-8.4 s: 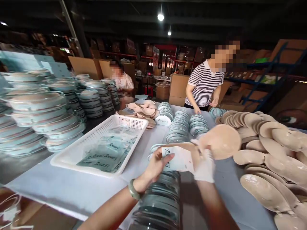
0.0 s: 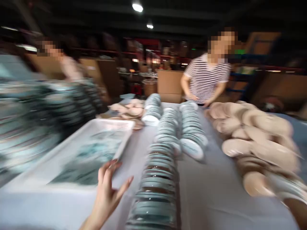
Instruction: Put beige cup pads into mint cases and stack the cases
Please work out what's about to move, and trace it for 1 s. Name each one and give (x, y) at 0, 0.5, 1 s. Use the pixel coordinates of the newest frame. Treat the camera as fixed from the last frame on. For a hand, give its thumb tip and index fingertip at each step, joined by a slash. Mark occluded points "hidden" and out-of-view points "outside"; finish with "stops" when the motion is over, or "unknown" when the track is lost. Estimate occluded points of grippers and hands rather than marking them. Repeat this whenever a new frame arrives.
left hand: (127, 172)/(119, 163) (98, 146)/(93, 148) (165, 171)/(161, 169)

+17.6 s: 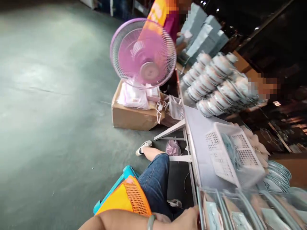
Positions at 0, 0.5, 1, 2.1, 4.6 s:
tall stack of mint cases: hidden (221, 116) (219, 98) (222, 95) (222, 95)

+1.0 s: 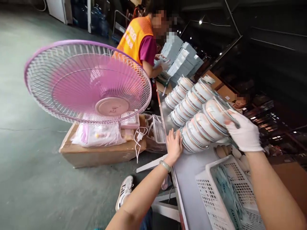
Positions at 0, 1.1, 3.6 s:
left hand: (180, 139)/(177, 129) (179, 163)/(174, 145) (180, 140)/(176, 121)

